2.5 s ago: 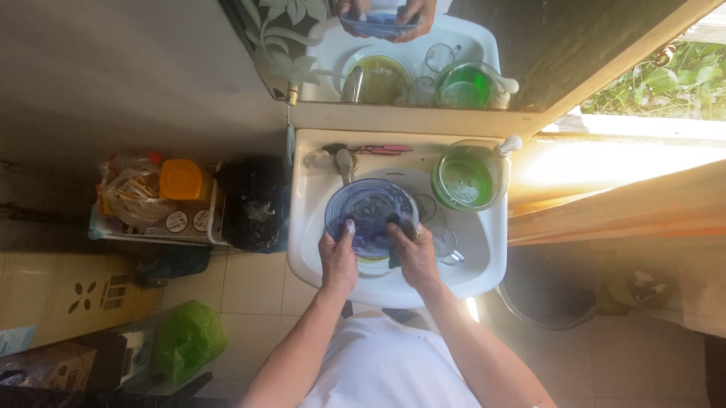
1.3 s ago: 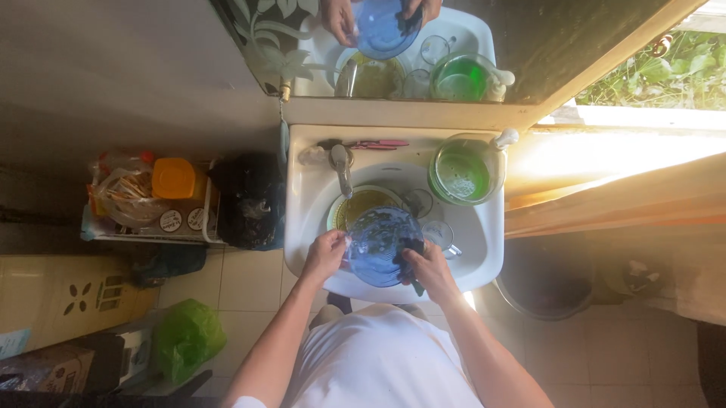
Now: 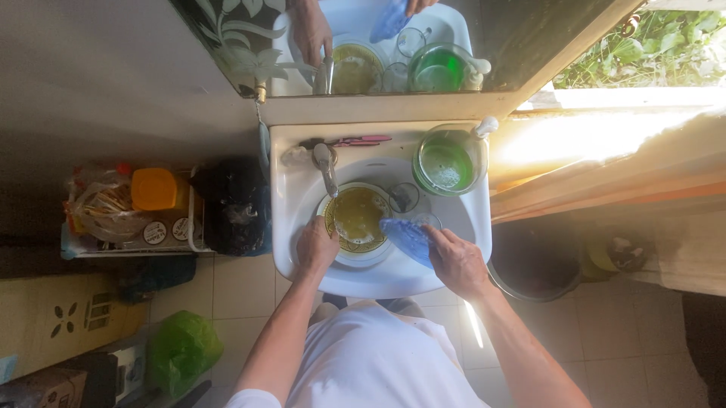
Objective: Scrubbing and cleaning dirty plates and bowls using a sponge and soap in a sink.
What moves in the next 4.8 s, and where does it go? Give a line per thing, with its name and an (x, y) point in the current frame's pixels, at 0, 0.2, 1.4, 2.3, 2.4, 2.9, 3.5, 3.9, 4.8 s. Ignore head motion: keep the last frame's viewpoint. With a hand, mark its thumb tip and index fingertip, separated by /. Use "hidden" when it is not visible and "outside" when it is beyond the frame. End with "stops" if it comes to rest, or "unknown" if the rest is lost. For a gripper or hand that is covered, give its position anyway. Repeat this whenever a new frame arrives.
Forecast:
blue glass plate: (411, 241) (406, 249) (418, 267) stops
right hand: (433, 248)/(426, 226) (428, 255)/(415, 237) (452, 271)/(431, 252) (433, 246)/(424, 228) (424, 243)/(420, 223) (412, 244)/(413, 232) (382, 244)/(380, 231) stops

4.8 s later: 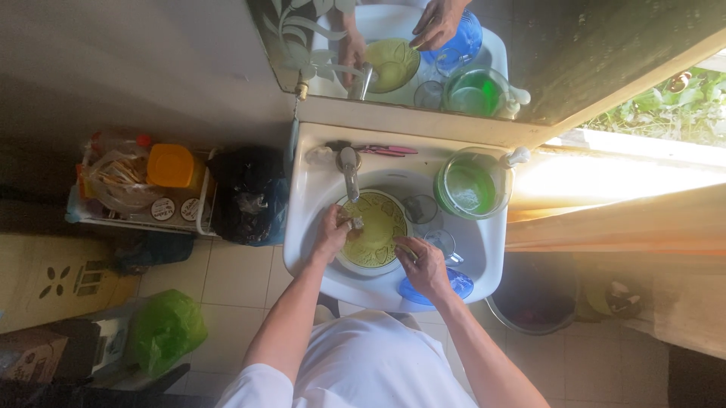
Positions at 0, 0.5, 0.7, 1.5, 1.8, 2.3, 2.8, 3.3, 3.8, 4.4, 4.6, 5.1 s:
yellow and green sponge: (405, 252) (401, 246) (402, 246) hidden hidden (359, 249) (385, 253) (374, 248) (376, 244) hidden hidden hidden
left hand: (349, 223)/(346, 212) (357, 236)/(359, 228) (355, 239)/(357, 232) (355, 231)/(361, 225) (346, 225)/(353, 215) (343, 225)/(352, 217) (349, 236)/(363, 234) (355, 242)/(362, 233) (356, 234)/(369, 228) (345, 221)/(359, 217) (357, 226)/(372, 220) (345, 220)/(358, 213)
right hand: (398, 251)/(397, 240) (394, 245)/(392, 233) (392, 247)/(391, 233) (360, 269)/(365, 232) (345, 273)/(364, 224) (359, 285)/(363, 244) (403, 269)/(381, 257) (395, 264)/(375, 250) (397, 259)/(376, 245) (396, 257)/(375, 242) (385, 259)/(367, 243) (392, 253)/(371, 240)

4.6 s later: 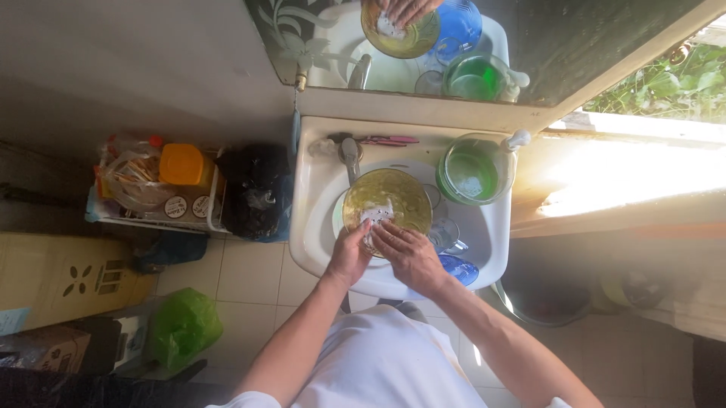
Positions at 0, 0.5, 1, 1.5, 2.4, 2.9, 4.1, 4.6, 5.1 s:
left hand: (364, 220)/(379, 213) (352, 213)/(365, 206) (350, 204)/(364, 200) (353, 201)/(375, 192) (356, 205)/(377, 195) (353, 204)/(377, 197) (353, 207)/(379, 202) (345, 203)/(358, 187) (349, 197)/(363, 188)
right hand: (393, 252)/(375, 235) (400, 246)/(378, 233) (402, 244)/(381, 233) (393, 243)/(373, 228) (389, 253)/(367, 229) (391, 252)/(368, 232) (374, 252)/(359, 221) (397, 224)/(389, 199) (424, 196)/(422, 183)

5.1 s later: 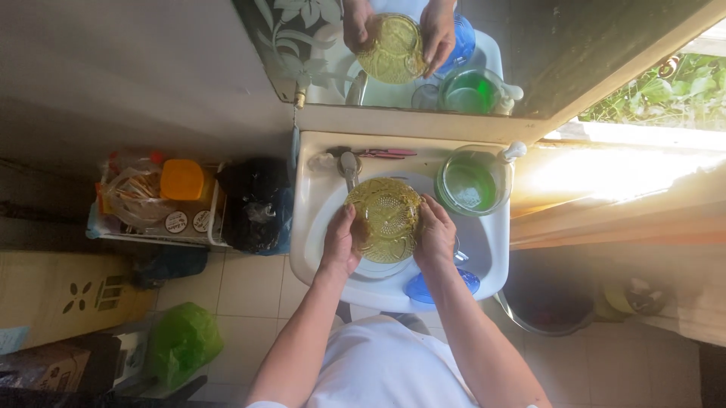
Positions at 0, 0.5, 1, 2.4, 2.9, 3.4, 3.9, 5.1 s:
amber patterned glass plate: (385, 220) (374, 219) (371, 227) (371, 225) (378, 217) (386, 229) (376, 244) (381, 233)
yellow and green sponge: hidden hidden hidden hidden hidden (414, 212) hidden (400, 215)
left hand: (349, 207)/(363, 197) (333, 205)/(347, 198) (351, 204)/(365, 214) (344, 209)/(352, 206) (361, 218)/(363, 218) (364, 224)/(364, 206) (363, 222)/(363, 212) (362, 213)/(366, 200)
right hand: (423, 205)/(421, 192) (414, 206)/(408, 198) (372, 213)/(381, 188) (370, 269)/(384, 225) (407, 230)/(394, 204) (415, 212)/(409, 198) (383, 218)/(377, 207) (395, 212)/(388, 204)

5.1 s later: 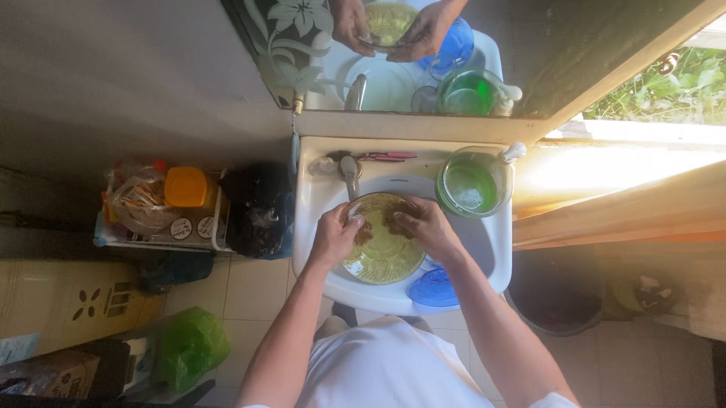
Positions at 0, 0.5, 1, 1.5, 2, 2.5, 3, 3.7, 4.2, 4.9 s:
amber patterned glass plate: (381, 238) (388, 217) (380, 207) (390, 213) (386, 212) (385, 220) (396, 246) (392, 226) (383, 223) (390, 211)
yellow and green sponge: (399, 220) (400, 232) (386, 219) (403, 221) (393, 248) (419, 213) hidden hidden hidden hidden
left hand: (362, 219)/(365, 205) (361, 217)/(362, 209) (356, 214)/(362, 211) (368, 198)/(370, 191) (358, 207)/(363, 198) (360, 216)/(361, 207) (377, 227)/(380, 224) (352, 217)/(362, 211) (356, 224)/(368, 216) (360, 220)/(375, 210)
right hand: (394, 217)/(388, 210) (406, 231)/(400, 216) (406, 222)/(386, 202) (438, 212)/(404, 196) (436, 209)/(387, 205) (430, 200)/(420, 189) (381, 230)/(371, 206) (376, 274)/(381, 232) (407, 258)/(379, 242) (391, 256)/(373, 232)

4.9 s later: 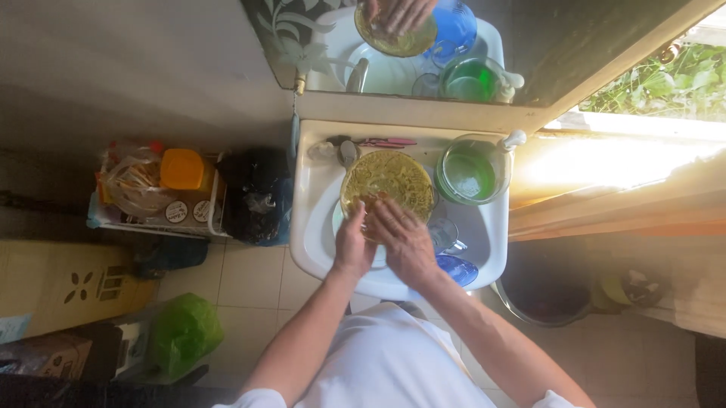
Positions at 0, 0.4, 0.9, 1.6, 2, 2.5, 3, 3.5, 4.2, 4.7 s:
amber patterned glass plate: (387, 196) (384, 202) (382, 202) (375, 206) (375, 211) (372, 210) (375, 209) (377, 211) (381, 212) (374, 216)
left hand: (358, 205)/(372, 196) (352, 207)/(369, 196) (350, 209)/(368, 198) (346, 207)/(364, 199) (340, 208)/(362, 202) (341, 206)/(357, 199) (344, 211)/(365, 202) (348, 208)/(367, 201) (349, 212)/(368, 202) (334, 212)/(353, 196)
right hand: (388, 241)/(371, 218) (387, 247)/(368, 227) (383, 245)/(363, 221) (389, 247)/(366, 229) (390, 253)/(366, 238) (392, 247)/(370, 232) (375, 251)/(360, 234) (388, 256)/(367, 241) (381, 252)/(365, 236) (397, 246)/(387, 232)

